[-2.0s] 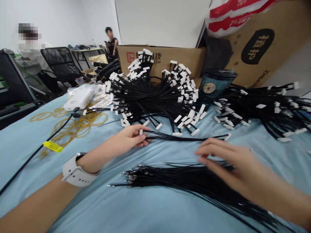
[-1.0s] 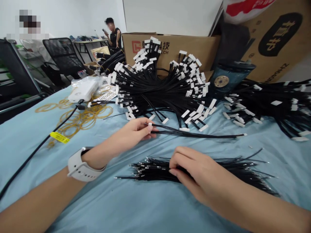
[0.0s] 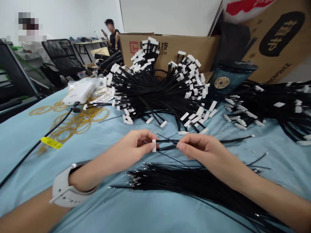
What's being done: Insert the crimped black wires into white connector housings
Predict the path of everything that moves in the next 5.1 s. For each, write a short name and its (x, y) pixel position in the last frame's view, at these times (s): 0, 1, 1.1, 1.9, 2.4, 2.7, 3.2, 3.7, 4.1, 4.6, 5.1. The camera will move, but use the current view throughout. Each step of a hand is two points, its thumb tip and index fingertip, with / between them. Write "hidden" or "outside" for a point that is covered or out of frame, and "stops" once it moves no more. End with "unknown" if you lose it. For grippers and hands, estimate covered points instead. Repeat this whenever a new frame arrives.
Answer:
black wire harness with white connectors: (200, 140) (197, 139) (197, 139) (198, 142) (203, 144) (206, 145) (205, 144) (207, 144) (208, 145) (208, 146) (205, 142)
crimped black wire: (214, 155) (208, 159) (208, 159) (207, 162) (212, 162) (214, 162) (214, 161) (215, 160) (214, 161) (216, 161) (213, 158)
left hand: (159, 145)/(159, 145) (157, 143)/(156, 144) (157, 143)/(156, 144) (157, 144)/(158, 145) (161, 151)/(162, 152) (164, 152)/(165, 152) (162, 148)/(162, 149) (165, 148)/(164, 150) (164, 149)/(164, 152) (167, 154)/(168, 156) (162, 146)/(161, 148)
right hand: (177, 145)/(179, 154) (179, 150)/(179, 157) (179, 151)/(180, 157) (181, 155)/(179, 159) (178, 155)/(176, 160) (177, 154)/(176, 160) (181, 154)/(175, 155) (180, 152)/(176, 157) (179, 154)/(174, 157) (176, 154)/(172, 160) (185, 151)/(180, 154)

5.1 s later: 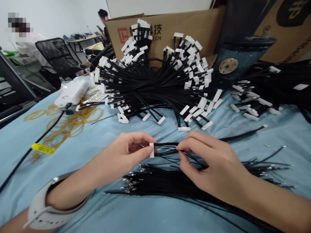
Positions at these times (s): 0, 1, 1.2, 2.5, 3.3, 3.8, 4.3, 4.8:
black wire harness with white connectors: (208, 141) (207, 137) (205, 138) (196, 135) (198, 135) (198, 137) (200, 137) (201, 137)
left hand: (157, 147)/(157, 149) (158, 138)/(162, 139) (155, 135)/(158, 136) (146, 130)/(148, 127) (148, 131)/(149, 129) (149, 133)/(150, 132) (153, 139)/(153, 136) (154, 140)/(154, 141)
right hand: (184, 151)/(179, 155) (200, 159)/(187, 145) (204, 163)/(195, 168) (200, 141)/(199, 149) (205, 143)/(205, 151) (198, 167)/(188, 173) (180, 161)/(179, 170) (180, 152)/(179, 160)

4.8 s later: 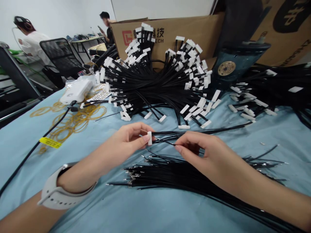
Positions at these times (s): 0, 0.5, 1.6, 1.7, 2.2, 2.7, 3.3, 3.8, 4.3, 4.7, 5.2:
left hand: (155, 135)/(156, 137) (156, 137)/(157, 139) (153, 142)/(156, 145) (154, 143)/(156, 145) (152, 143)/(156, 145) (149, 141)/(154, 141) (143, 139)/(152, 138) (145, 141)/(151, 140) (144, 145)/(151, 143) stops
right hand: (179, 147)/(178, 154) (177, 148)/(177, 157) (173, 156)/(174, 166) (173, 154)/(172, 164) (171, 148)/(175, 159) (169, 150)/(175, 157) (169, 150)/(176, 153) (170, 148)/(174, 154) (169, 151)/(173, 154) (169, 149)/(174, 154) (170, 151)/(175, 159)

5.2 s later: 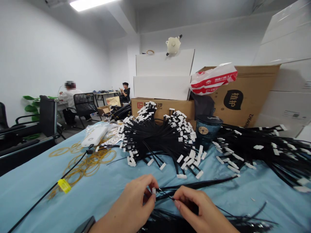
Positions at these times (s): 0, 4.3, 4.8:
right hand: (173, 200)/(179, 211) (232, 217)/(224, 209) (236, 217)/(223, 215)

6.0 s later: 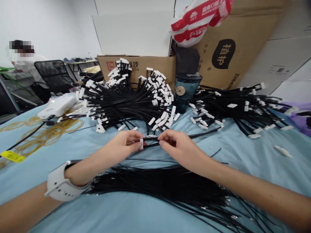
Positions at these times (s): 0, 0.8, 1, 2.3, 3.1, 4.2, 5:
left hand: (147, 144)/(144, 142) (147, 146)/(145, 145) (146, 147)/(145, 146) (148, 148)/(148, 147) (149, 150)/(149, 149) (147, 145)/(145, 147) (148, 151)/(148, 152)
right hand: (161, 141)/(159, 145) (156, 148)/(156, 153) (156, 150)/(156, 154) (161, 151)/(157, 154) (158, 151)/(155, 155) (161, 154)/(159, 160) (160, 156)/(154, 158)

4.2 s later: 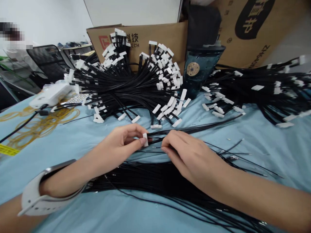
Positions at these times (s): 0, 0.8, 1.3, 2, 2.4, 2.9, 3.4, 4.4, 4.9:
black wire harness with white connectors: (193, 129) (194, 133) (192, 133) (194, 133) (191, 134) (186, 133) (187, 132) (189, 133) (190, 134)
crimped black wire: hidden hidden hidden hidden (205, 158) (200, 153) (198, 149) (201, 146) (201, 148)
left hand: (151, 138)/(149, 139) (152, 145)/(153, 145) (151, 144)/(153, 146) (153, 148)/(156, 149) (150, 139)/(149, 139) (147, 140)/(145, 141) (147, 141)/(146, 141) (148, 145)/(149, 146) (149, 145)/(150, 146)
right hand: (168, 148)/(166, 154) (167, 150)/(160, 152) (169, 148)/(159, 150) (165, 148)/(155, 149) (159, 163)/(161, 170) (165, 153)/(156, 154) (169, 147)/(165, 152) (164, 145)/(164, 151) (161, 151)/(157, 149)

